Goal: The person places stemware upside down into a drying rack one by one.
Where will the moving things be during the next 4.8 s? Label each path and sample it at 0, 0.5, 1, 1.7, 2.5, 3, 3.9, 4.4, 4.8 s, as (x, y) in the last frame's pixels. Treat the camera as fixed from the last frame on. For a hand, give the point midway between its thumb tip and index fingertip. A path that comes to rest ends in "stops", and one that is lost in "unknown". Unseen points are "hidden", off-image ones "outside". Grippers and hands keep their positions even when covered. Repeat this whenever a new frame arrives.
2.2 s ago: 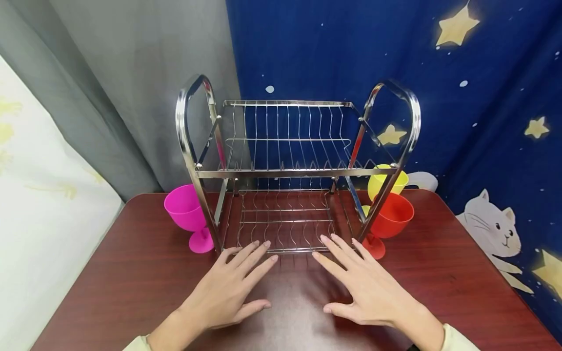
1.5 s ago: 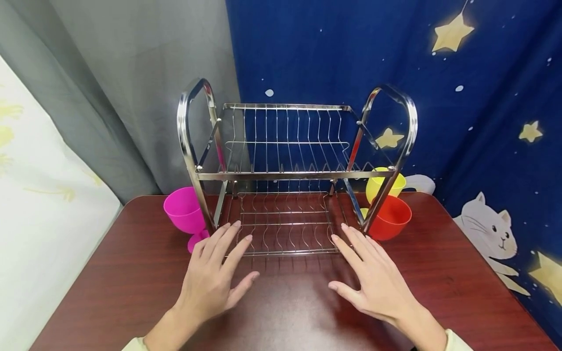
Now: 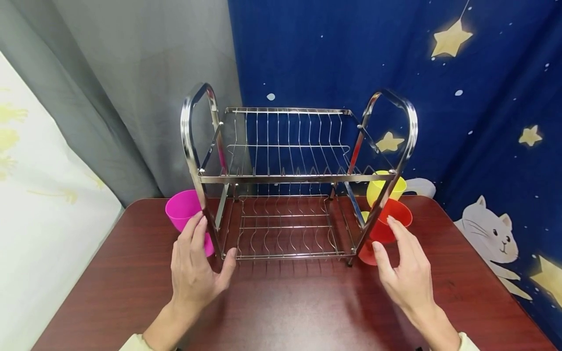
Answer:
red plastic goblet: (385, 227) (385, 227) (385, 227) (385, 227) (387, 227) (388, 228) (393, 230) (396, 233) (399, 234)
left hand: (211, 236) (208, 229) (205, 224) (204, 218) stops
right hand: (378, 232) (383, 227) (388, 225) (393, 224) (391, 224) (391, 224) (394, 224) (399, 227) (404, 230)

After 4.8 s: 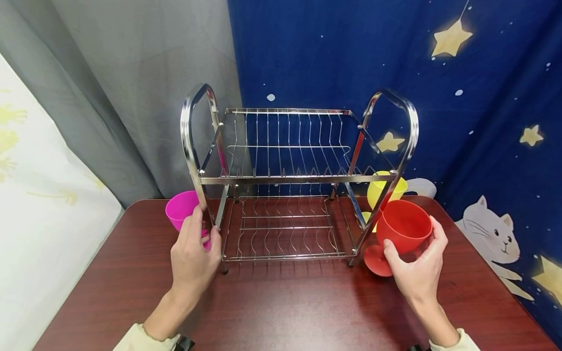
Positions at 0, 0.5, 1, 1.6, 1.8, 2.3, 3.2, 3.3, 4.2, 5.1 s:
red plastic goblet: (400, 235) (402, 238) (401, 241) (391, 243) (387, 243) (379, 244) (363, 245) (361, 245) (334, 250) (318, 258)
left hand: (201, 217) (202, 217) (201, 218) (202, 218) (201, 218) (196, 221) (217, 231) (221, 231) (256, 244) (279, 259)
right hand: (405, 230) (407, 235) (404, 239) (393, 238) (390, 239) (382, 242) (363, 247) (359, 247) (325, 256) (303, 265)

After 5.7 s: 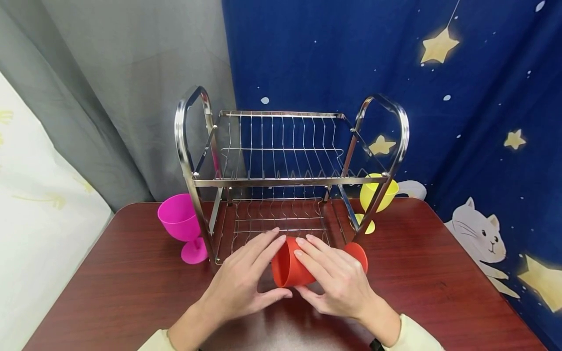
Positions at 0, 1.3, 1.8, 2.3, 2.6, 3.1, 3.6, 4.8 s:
red plastic goblet: (306, 261) (305, 262) (305, 257) (302, 247) (300, 244) stops
left hand: (283, 266) (281, 265) (279, 259) (274, 249) (273, 246) (269, 243) (268, 243) (274, 246)
right hand: (291, 270) (287, 274) (289, 270) (293, 266) (297, 264) (308, 253) (313, 246) (308, 239)

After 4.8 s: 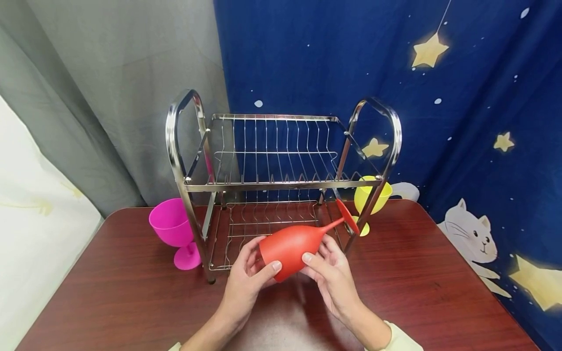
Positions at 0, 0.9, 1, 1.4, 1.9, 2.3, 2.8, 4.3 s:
red plastic goblet: (299, 246) (304, 242) (305, 241) (311, 239) (313, 236) (315, 236) (317, 233) (318, 227)
left hand: (269, 250) (264, 248) (264, 249) (257, 247) (234, 234) (220, 230) (203, 228) (186, 218)
right hand: (303, 242) (307, 240) (308, 240) (306, 242) (305, 246) (307, 242) (310, 239) (313, 231)

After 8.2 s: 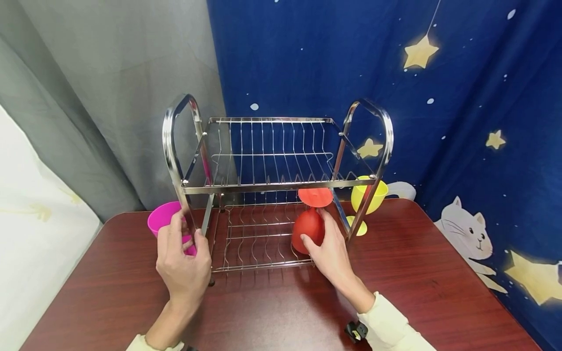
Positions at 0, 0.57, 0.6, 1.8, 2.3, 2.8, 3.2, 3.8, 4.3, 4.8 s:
right hand: (307, 222) (308, 225) (308, 225) (320, 227) (332, 224) (357, 213) (372, 205) (376, 202) (377, 198) (373, 196)

